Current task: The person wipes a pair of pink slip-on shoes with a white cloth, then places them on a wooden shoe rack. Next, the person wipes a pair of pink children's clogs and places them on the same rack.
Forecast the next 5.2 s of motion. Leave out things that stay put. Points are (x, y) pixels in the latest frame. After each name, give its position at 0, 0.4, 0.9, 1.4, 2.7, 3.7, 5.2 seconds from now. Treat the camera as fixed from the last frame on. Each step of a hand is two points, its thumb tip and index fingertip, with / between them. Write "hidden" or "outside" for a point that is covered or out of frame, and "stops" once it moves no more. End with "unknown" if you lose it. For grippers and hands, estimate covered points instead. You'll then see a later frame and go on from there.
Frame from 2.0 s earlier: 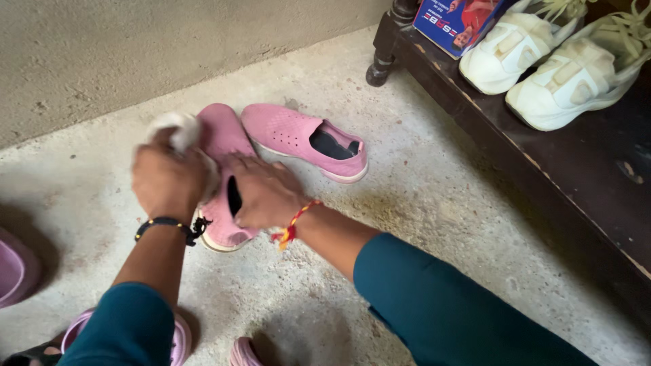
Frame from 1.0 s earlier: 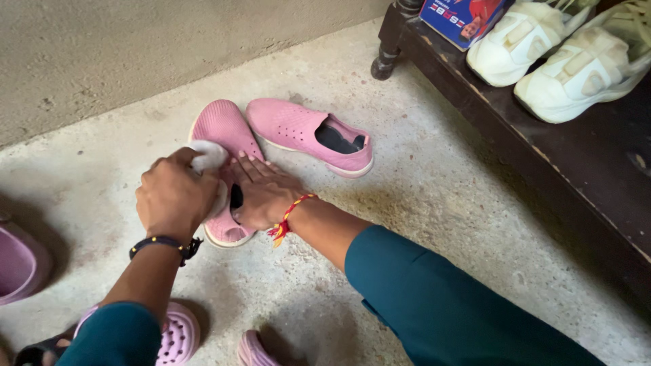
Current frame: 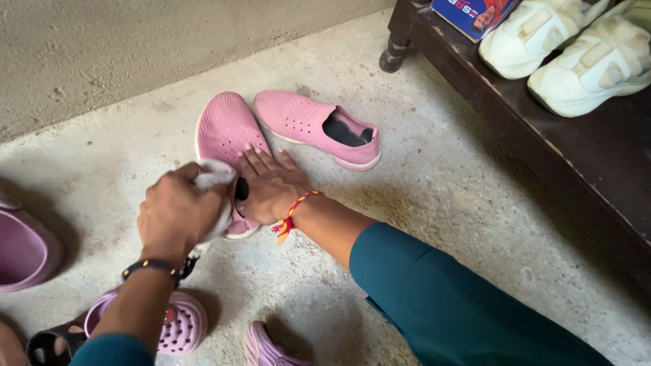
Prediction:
white cloth: (216, 188) (198, 112) (214, 175) (246, 128) (233, 134) (200, 166) (214, 169)
pink slip-on shoe: (232, 161) (231, 165) (234, 172) (233, 180) (234, 173) (206, 159) (219, 153)
left hand: (226, 182)/(209, 170) (207, 117)/(190, 94) (215, 142)/(201, 139) (215, 115)/(200, 135) (215, 141)/(219, 153) (190, 163)/(196, 171) (193, 145)/(198, 155)
right hand: (236, 196)/(242, 153) (242, 209)/(239, 153) (241, 179)/(231, 150) (251, 114)/(243, 87) (239, 145)/(220, 104) (220, 177)/(195, 155) (215, 172)/(202, 148)

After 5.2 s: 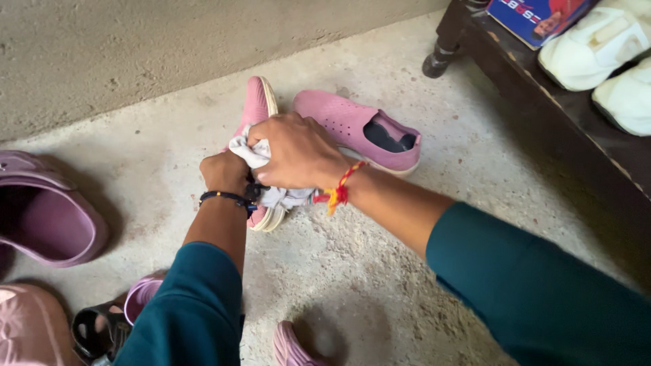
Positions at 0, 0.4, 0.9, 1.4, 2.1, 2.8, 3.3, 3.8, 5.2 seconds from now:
white cloth: (262, 168) (268, 154) (307, 185) (286, 142) (275, 144) (270, 132) (256, 174) (278, 141) (277, 152)
pink slip-on shoe: (260, 153) (243, 143) (246, 136) (268, 184) (273, 171) (276, 174) stops
left hand: (237, 144)/(240, 154) (224, 135)/(230, 139) (227, 128)/(231, 140) (239, 121)/(241, 147) (279, 149)/(282, 129) (268, 148)/(272, 121) (268, 140)/(248, 131) (273, 156)/(276, 134) (267, 145)/(273, 125)
right hand: (263, 171)/(252, 146) (271, 161)/(262, 126) (302, 188)/(285, 172) (274, 135)/(275, 104) (284, 191)/(290, 167) (293, 181)/(289, 157) (288, 180)/(289, 159) (291, 183)/(288, 163) (294, 180)/(292, 161)

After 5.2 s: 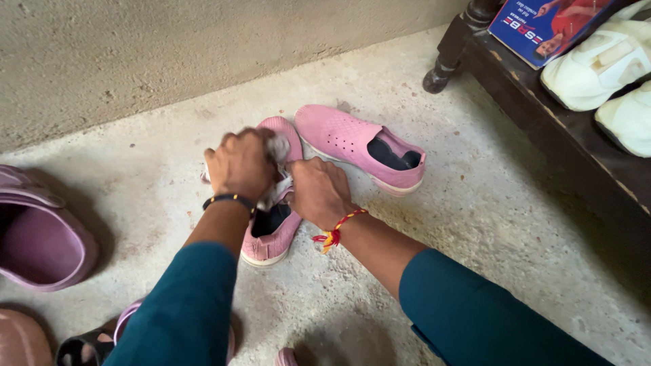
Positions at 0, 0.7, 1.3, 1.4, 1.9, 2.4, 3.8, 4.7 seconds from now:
white cloth: (275, 168) (263, 191) (266, 202) (249, 199) (260, 159) (261, 164) (252, 180) (219, 154)
pink slip-on shoe: (273, 193) (273, 190) (270, 195) (274, 194) (296, 209) (287, 197) (285, 198) (272, 194)
left hand: (264, 160)/(271, 139) (266, 158)/(268, 146) (256, 185)/(277, 180) (238, 168)/(263, 161) (300, 175)/(286, 147) (275, 174)/(277, 148) (302, 167)/(297, 165) (242, 172)/(244, 141)
right hand: (292, 198)/(289, 177) (304, 189)/(292, 173) (301, 197)/(301, 170) (303, 194)/(297, 167) (311, 187)/(328, 195) (289, 169)/(292, 175) (301, 157)/(287, 165) (287, 174)/(287, 171)

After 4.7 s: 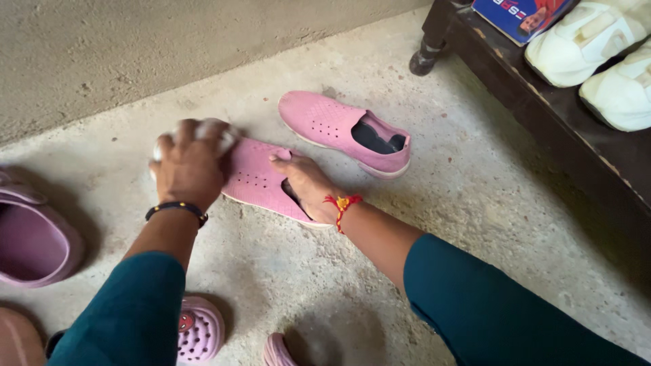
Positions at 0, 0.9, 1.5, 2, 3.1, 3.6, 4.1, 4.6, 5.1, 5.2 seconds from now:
white cloth: (201, 140) (220, 150) (232, 138) (262, 145) (229, 140) (286, 147) (264, 169) (213, 163) (214, 201) (201, 183)
pink slip-on shoe: (260, 180) (257, 181) (267, 182) (270, 175) (252, 168) (265, 159) (263, 160) (241, 154) stops
left hand: (226, 158)/(227, 126) (223, 164)/(224, 132) (250, 135)/(226, 120) (278, 170)/(285, 142) (241, 146)/(230, 118) (284, 148)/(283, 117) (260, 170)/(244, 133) (213, 145)/(193, 130) (214, 173)/(203, 166) (198, 160)/(193, 153)
right hand: (273, 158)/(275, 156) (279, 157)/(295, 152) (286, 143)/(281, 156) (294, 137)/(275, 151) (293, 120)/(289, 147) (301, 131)/(286, 134) (315, 212)/(314, 191) (252, 168)/(250, 142) (251, 175)/(255, 146) (250, 175)/(253, 150)

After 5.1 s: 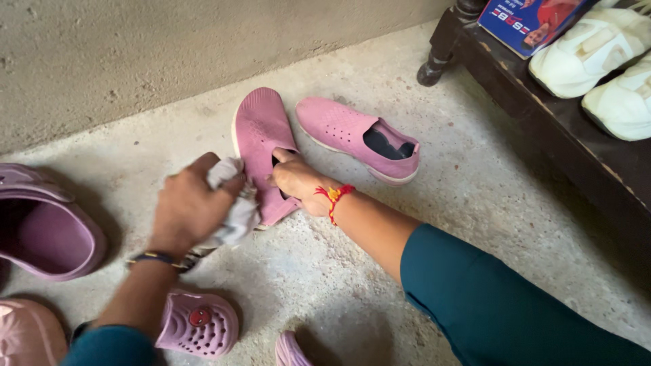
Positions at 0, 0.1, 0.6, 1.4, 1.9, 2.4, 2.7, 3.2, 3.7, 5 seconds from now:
white cloth: (232, 201) (220, 184) (253, 169) (195, 163) (219, 184) (237, 157) (221, 168) (236, 165) (268, 169) (318, 78)
pink slip-on shoe: (264, 153) (265, 154) (275, 146) (255, 163) (254, 161) (255, 155) (256, 154) (270, 160) stops
pink slip-on shoe: (358, 138) (358, 138) (358, 138) (358, 138) (358, 138) (358, 138) (358, 138) (358, 138) (336, 138) (340, 114)
left hand: (234, 175)/(222, 168) (220, 162)/(214, 156) (270, 187)/(250, 152) (209, 166)/(178, 146) (221, 187)/(202, 159) (239, 176)/(233, 131) (228, 186)/(223, 152) (243, 157)/(229, 135) (268, 158)/(254, 138) (315, 122)/(326, 70)
right hand: (266, 179)/(270, 151) (265, 179)/(268, 155) (275, 181)/(261, 160) (255, 157)/(265, 153) (257, 143)/(256, 153) (264, 142)/(251, 150) (261, 143)/(266, 147) (334, 156)/(367, 116) (318, 155)/(324, 153) (353, 115)/(353, 106)

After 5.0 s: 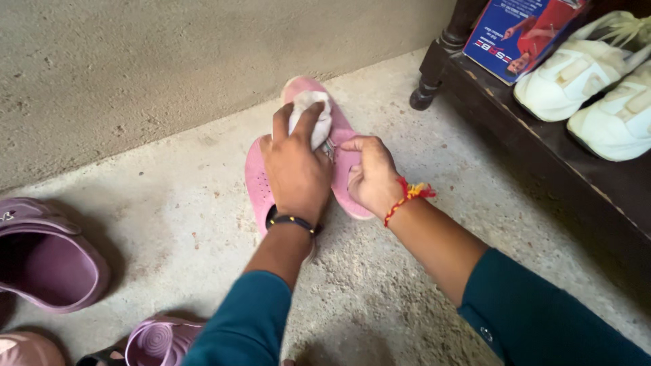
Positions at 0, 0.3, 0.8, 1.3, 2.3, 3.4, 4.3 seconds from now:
white cloth: (312, 118) (337, 162) (317, 155) (285, 123) (344, 168) (353, 186) (357, 171)
pink slip-on shoe: (334, 147) (337, 160) (329, 170) (321, 163) (344, 182) (347, 188) (350, 188)
left hand: (311, 157)/(320, 111) (328, 189)/(342, 141) (319, 180)/(322, 141) (288, 137)/(278, 104) (337, 173)/(347, 143) (347, 187)/(366, 165) (359, 177)/(376, 170)
right hand: (346, 148)/(346, 139) (358, 161)/(356, 158) (347, 145)/(333, 147) (335, 142)/(324, 148) (369, 127)/(323, 141) (318, 238)/(320, 236) (302, 226)/(309, 210)

